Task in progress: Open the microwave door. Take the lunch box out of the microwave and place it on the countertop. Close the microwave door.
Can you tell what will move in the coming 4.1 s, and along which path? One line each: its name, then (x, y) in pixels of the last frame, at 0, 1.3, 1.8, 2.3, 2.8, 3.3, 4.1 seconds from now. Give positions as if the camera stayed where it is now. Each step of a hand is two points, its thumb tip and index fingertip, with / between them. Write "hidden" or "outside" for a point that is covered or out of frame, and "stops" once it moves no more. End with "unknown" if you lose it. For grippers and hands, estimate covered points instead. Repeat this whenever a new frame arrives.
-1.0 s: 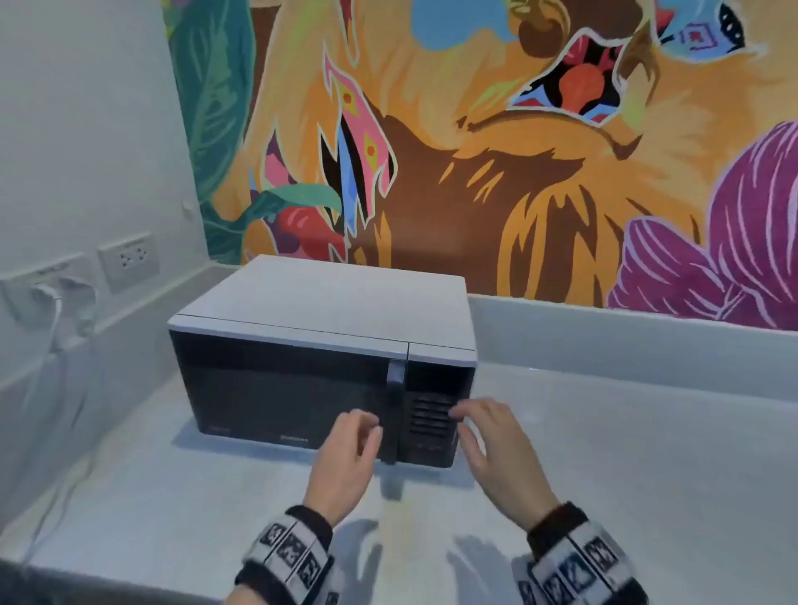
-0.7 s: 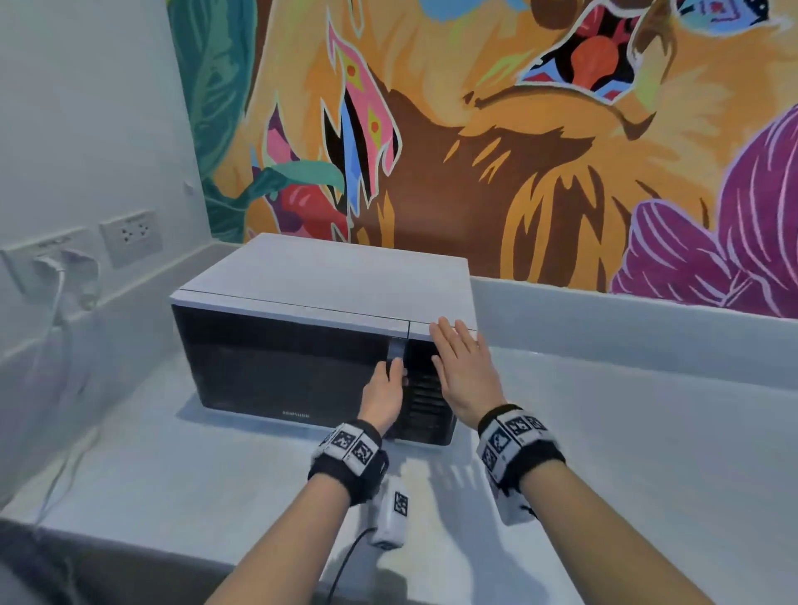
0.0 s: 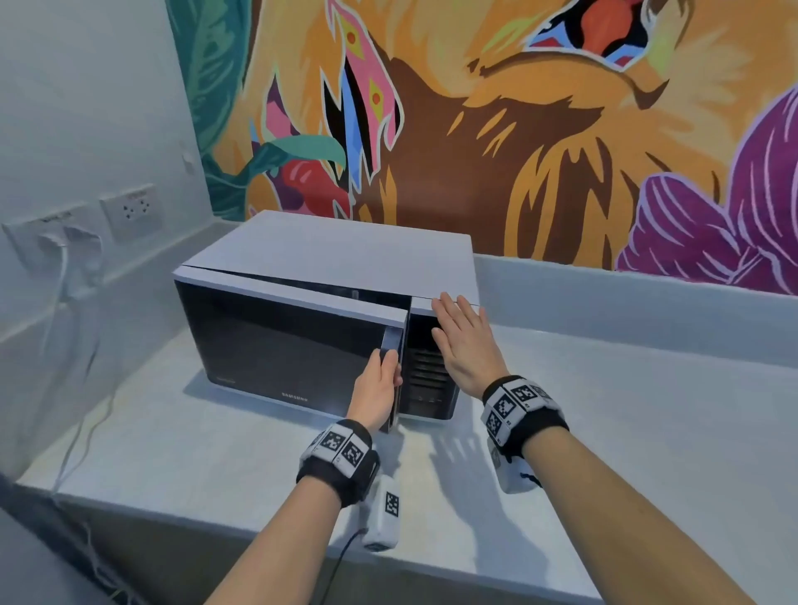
black microwave door: (289, 346) (108, 440) (129, 418) (129, 418) (129, 418) (129, 418) (127, 409)
translucent lidded lunch box: hidden (318, 325) (324, 330) (318, 331) (372, 423) (551, 483) (560, 486)
left hand: (393, 351)/(400, 373) (181, 448)/(105, 412) unknown
right hand: (437, 328)/(436, 298) (328, 390)/(322, 372) (350, 339)/(353, 337) (347, 338)/(345, 340) (413, 424)/(408, 415) (598, 489)/(591, 477) (522, 501)/(513, 473)

